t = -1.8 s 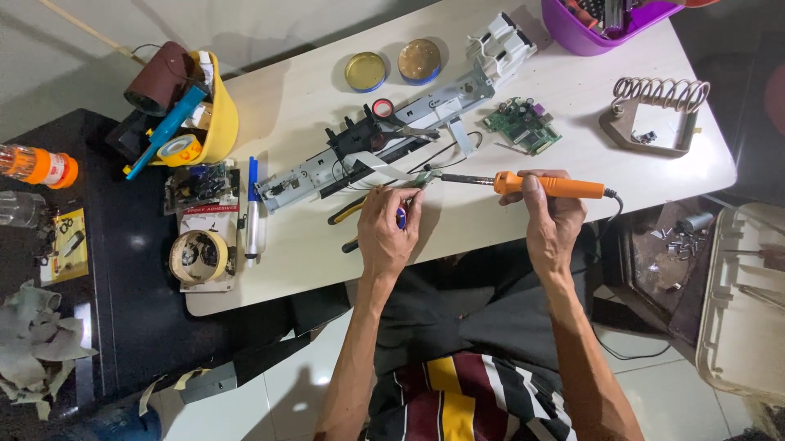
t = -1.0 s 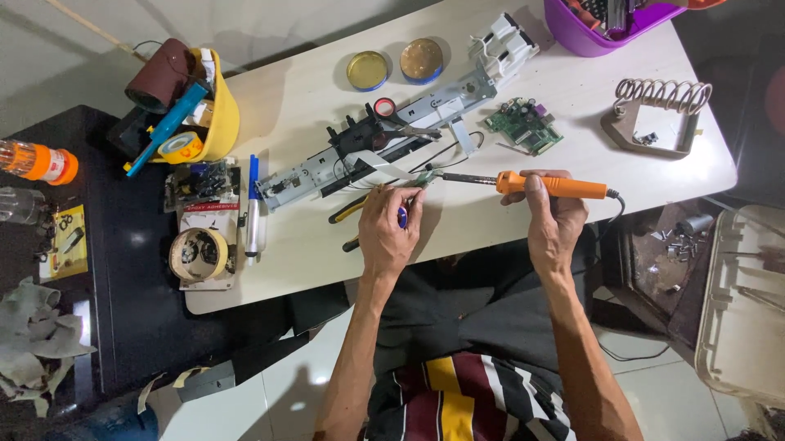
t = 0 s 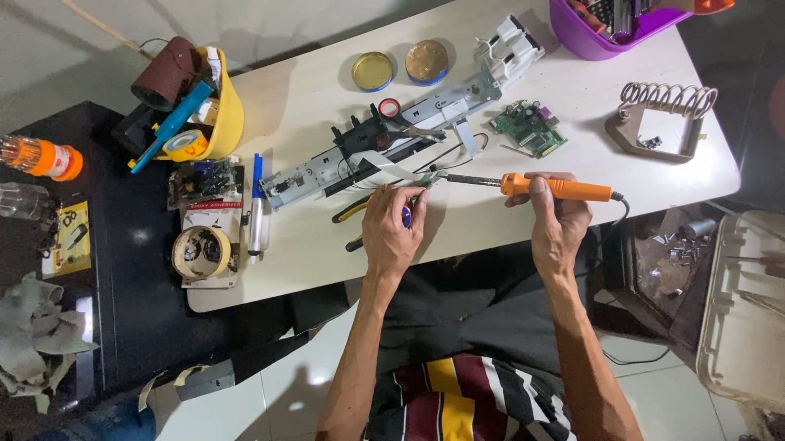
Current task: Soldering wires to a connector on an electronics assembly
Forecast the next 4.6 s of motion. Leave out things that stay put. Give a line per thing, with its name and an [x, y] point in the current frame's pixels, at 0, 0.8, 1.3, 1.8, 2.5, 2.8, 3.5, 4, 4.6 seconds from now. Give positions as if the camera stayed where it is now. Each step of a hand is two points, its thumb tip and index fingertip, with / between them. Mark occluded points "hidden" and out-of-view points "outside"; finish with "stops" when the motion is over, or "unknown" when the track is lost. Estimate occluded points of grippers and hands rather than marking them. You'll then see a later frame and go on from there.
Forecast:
left hand: [426, 193]/[422, 191] [427, 193]/[421, 191] [427, 191]/[422, 191] [428, 192]/[422, 191] [428, 191]/[423, 191] [429, 190]/[422, 190] [429, 190]/[422, 192] [429, 191]/[421, 192] [412, 201]/[407, 201]

